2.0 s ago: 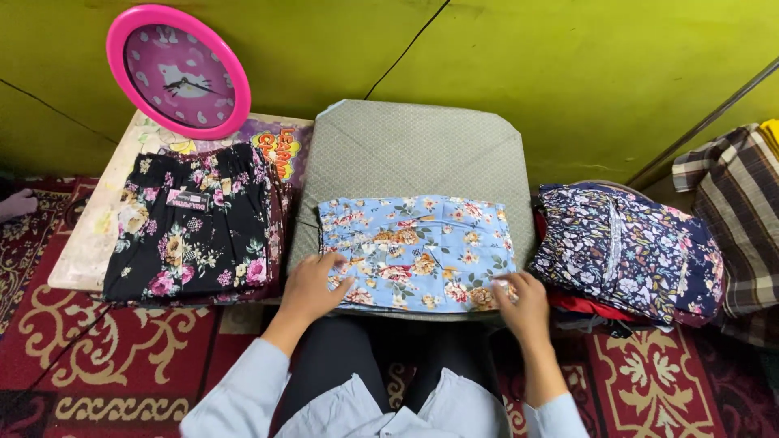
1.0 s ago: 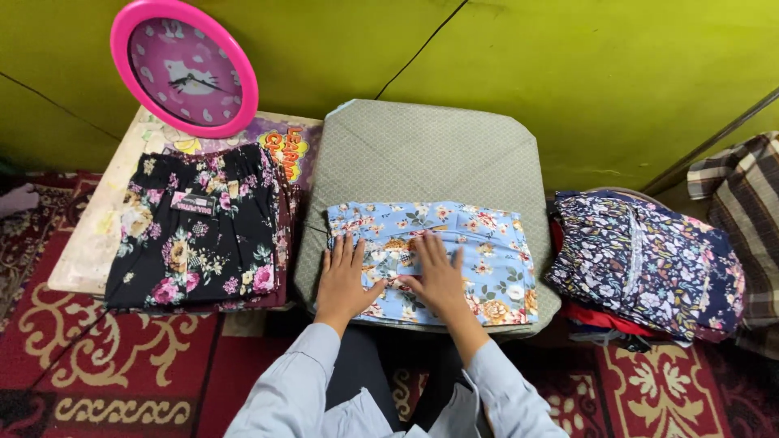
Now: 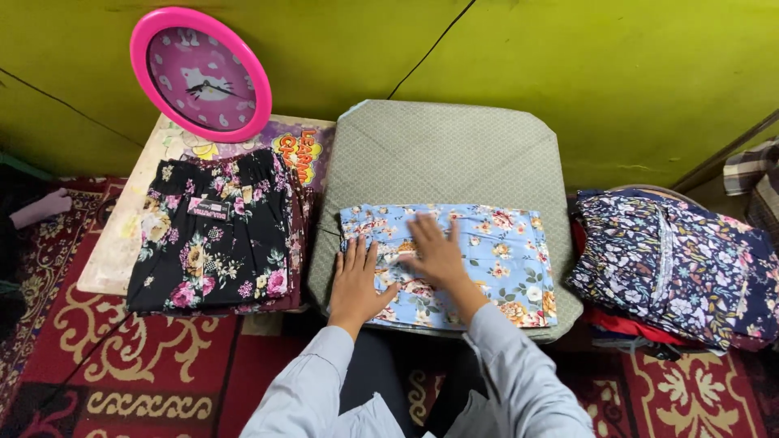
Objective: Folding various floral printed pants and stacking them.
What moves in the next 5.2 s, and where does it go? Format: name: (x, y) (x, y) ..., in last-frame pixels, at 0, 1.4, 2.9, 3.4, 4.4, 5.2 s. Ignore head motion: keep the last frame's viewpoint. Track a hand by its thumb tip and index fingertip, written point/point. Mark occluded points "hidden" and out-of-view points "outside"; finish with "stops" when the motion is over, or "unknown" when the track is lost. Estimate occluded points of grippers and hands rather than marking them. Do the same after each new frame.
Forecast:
left hand: (396, 288)/(374, 243) (397, 281)/(371, 238) (392, 284)/(376, 252) (393, 285)/(377, 253) (382, 278)/(373, 244) (401, 288)/(371, 240)
right hand: (395, 260)/(407, 220) (532, 326)/(520, 315) (426, 275)/(449, 246) (462, 235)/(484, 209) (378, 318)/(379, 271) (546, 304)/(578, 282)

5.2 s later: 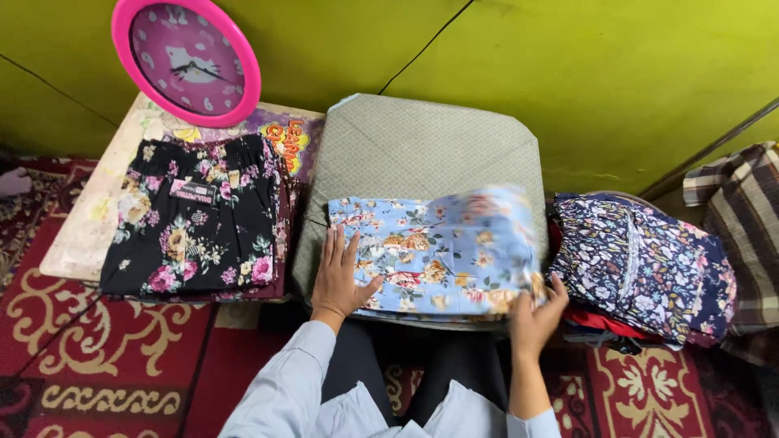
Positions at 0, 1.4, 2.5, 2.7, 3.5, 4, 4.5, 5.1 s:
light blue floral pants: (436, 255) (428, 260) (422, 244) (438, 251) (416, 273) stops
left hand: (386, 279)/(357, 231) (386, 280)/(361, 236) (344, 250)/(348, 235) (332, 225)/(328, 198) (378, 282)/(362, 244) stops
right hand: (523, 297)/(553, 277) (456, 248)/(468, 221) (503, 296)/(487, 279) (575, 289)/(564, 274) (386, 322)/(402, 269) (375, 300)/(391, 250) (427, 251)/(447, 219) (470, 247)/(488, 217)

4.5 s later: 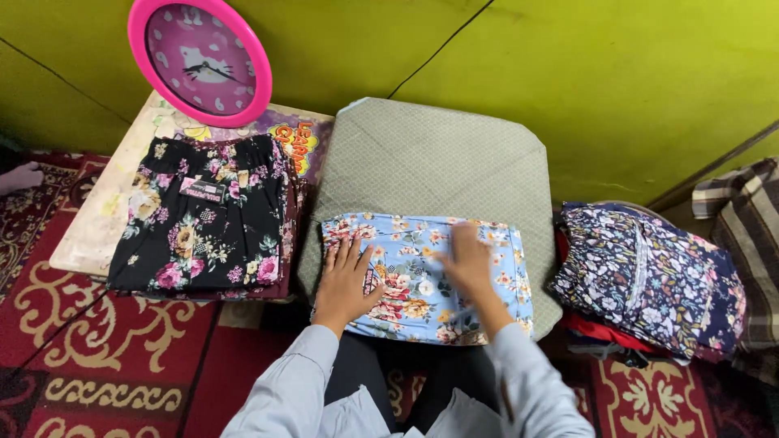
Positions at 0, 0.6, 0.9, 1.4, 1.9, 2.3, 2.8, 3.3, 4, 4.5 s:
left hand: (384, 288)/(370, 248) (384, 287)/(371, 247) (380, 286)/(368, 246) (364, 283)/(341, 239) (377, 278)/(358, 246) stops
right hand: (433, 255)/(453, 223) (476, 251)/(494, 222) (474, 352)/(488, 308) (510, 302)/(505, 296) (397, 297)/(401, 271) (455, 295)/(482, 267) (425, 268)/(449, 233) (402, 261)/(420, 226) (454, 300)/(477, 268) (452, 299)/(476, 268)

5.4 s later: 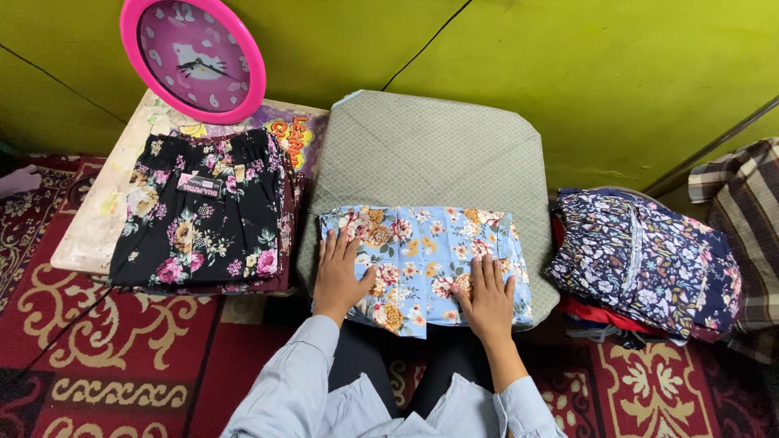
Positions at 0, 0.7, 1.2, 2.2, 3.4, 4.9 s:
left hand: (374, 269)/(358, 239) (365, 261)/(354, 231) (381, 272)/(344, 226) (388, 280)/(363, 235) (375, 226)/(359, 211) (349, 321)/(348, 307)
right hand: (451, 288)/(475, 258) (352, 318)/(369, 260) (435, 282)/(441, 256) (460, 290)/(482, 260) (497, 228)/(493, 228) (504, 323)/(520, 315)

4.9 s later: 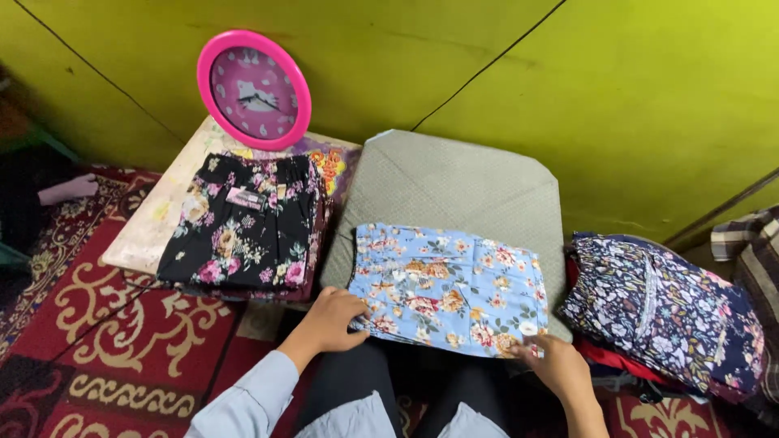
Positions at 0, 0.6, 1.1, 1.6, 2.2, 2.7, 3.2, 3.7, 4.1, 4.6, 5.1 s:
left hand: (363, 333)/(364, 320) (408, 305)/(396, 264) (407, 306)/(397, 264) (408, 306)/(397, 264) (408, 306)/(398, 264) (404, 304)/(395, 261) (410, 304)/(396, 262) (392, 292)/(388, 268) (397, 281)/(398, 262) (390, 304)/(389, 268) (366, 241)/(360, 214)
right hand: (513, 352)/(529, 347) (424, 315)/(448, 278) (404, 289)/(427, 260) (469, 264)/(499, 250) (465, 270)/(488, 248) (424, 335)/(448, 292) (521, 358)/(517, 343) (538, 338)/(535, 340) (521, 313)/(521, 310) (532, 351)/(529, 345) (412, 306)/(397, 295)

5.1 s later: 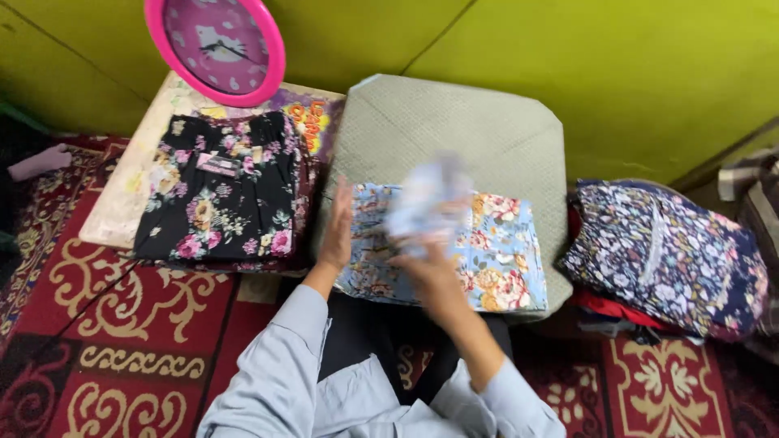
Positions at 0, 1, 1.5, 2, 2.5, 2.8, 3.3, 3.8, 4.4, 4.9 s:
left hand: (351, 205)/(344, 175) (382, 257)/(372, 220) (383, 258)/(372, 221) (383, 257)/(373, 221) (380, 251)/(364, 216) (373, 244)/(357, 210) (398, 261)/(378, 213) stops
right hand: (405, 270)/(388, 260) (452, 243)/(480, 208) (438, 233)/(453, 197) (432, 284)/(460, 242) (374, 318)/(379, 266) (391, 289)/(381, 263) (638, 307)/(631, 274) (427, 297)/(438, 246) (421, 243)/(432, 203) (442, 266)/(468, 233)

